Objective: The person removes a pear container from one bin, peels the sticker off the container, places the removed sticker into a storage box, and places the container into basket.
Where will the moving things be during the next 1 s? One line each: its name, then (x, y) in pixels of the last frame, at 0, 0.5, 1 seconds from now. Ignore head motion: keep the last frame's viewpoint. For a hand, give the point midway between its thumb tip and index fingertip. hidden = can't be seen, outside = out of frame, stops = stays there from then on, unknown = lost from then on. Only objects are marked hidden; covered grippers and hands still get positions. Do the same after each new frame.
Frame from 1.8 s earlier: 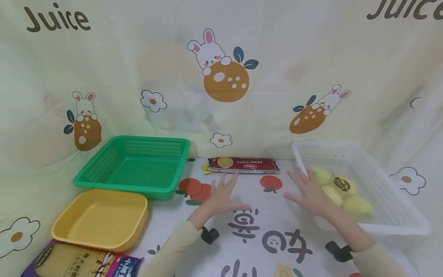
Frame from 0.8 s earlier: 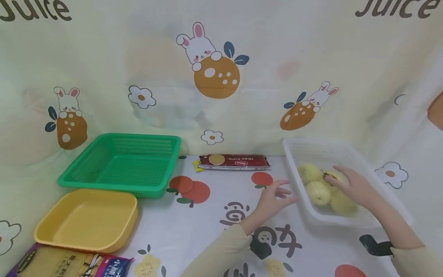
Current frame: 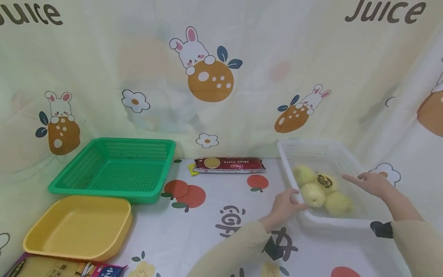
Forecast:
right hand: (356, 176) (356, 184) (353, 188)

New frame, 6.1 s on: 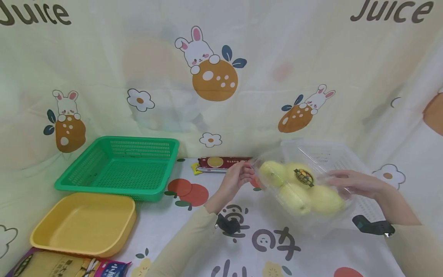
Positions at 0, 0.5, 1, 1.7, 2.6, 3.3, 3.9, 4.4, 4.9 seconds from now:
clear plastic container of pears: (302, 187) (288, 193) (274, 203) (263, 209) (247, 212) (240, 213) (240, 215) (240, 218) (239, 219)
left hand: (255, 163) (248, 164) (245, 180) (232, 187) (216, 193) (209, 200) (209, 207) (211, 211) (210, 216)
right hand: (329, 180) (314, 182) (301, 188) (293, 190) (287, 195) (278, 204) (278, 211) stops

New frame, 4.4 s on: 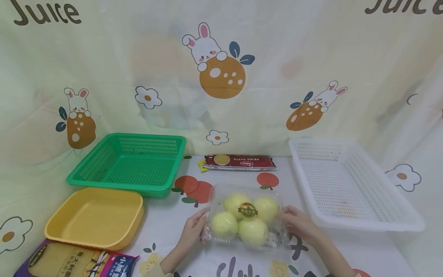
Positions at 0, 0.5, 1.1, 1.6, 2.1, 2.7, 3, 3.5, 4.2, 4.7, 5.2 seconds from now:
left hand: (217, 209) (216, 213) (214, 215) (213, 221) (213, 222) (213, 225) stops
right hand: (284, 212) (283, 212) (289, 218) (290, 228) (289, 234) (289, 236) (294, 238) (277, 228) (250, 218) (246, 216) (247, 212)

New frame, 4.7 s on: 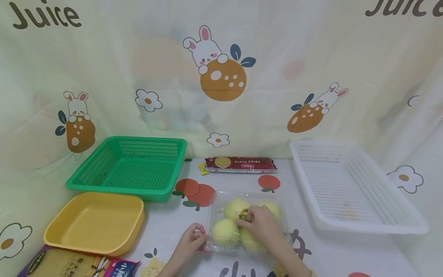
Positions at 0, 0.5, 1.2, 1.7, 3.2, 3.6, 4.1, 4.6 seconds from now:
round label sticker with white back: (245, 215) (245, 216) hidden hidden (252, 217) (256, 216) (258, 215) (260, 215)
right hand: (249, 219) (249, 216) (250, 214) (250, 213) (262, 211) (267, 211) (269, 211) (273, 211)

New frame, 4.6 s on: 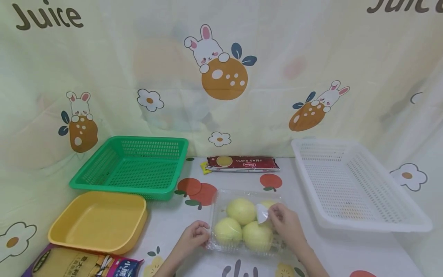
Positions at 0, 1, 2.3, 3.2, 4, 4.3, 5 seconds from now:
round label sticker with white back: (262, 213) (262, 209) (224, 199) (196, 203) (172, 208) (156, 208) (130, 211)
left hand: (218, 227) (217, 223) (150, 218) (94, 248) (95, 245) (93, 240) (88, 238)
right hand: (275, 209) (277, 206) (241, 199) (211, 203) (188, 206) (175, 204) (150, 207)

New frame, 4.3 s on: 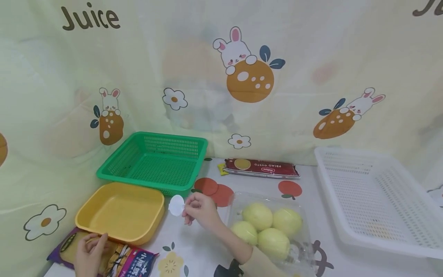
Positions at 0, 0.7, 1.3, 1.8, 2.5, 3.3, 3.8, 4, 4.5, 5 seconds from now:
round label sticker with white back: (176, 205) (151, 206) (146, 205) (142, 209) (148, 210) (149, 216) stops
left hand: (114, 230) (110, 228) (117, 226) (117, 226) (116, 227) (116, 227) (117, 227) (116, 228) (116, 221) (136, 205)
right hand: (194, 203) (169, 203) (164, 205) (160, 207) (160, 210) (159, 207) (161, 207) (161, 206) (180, 203) (209, 192)

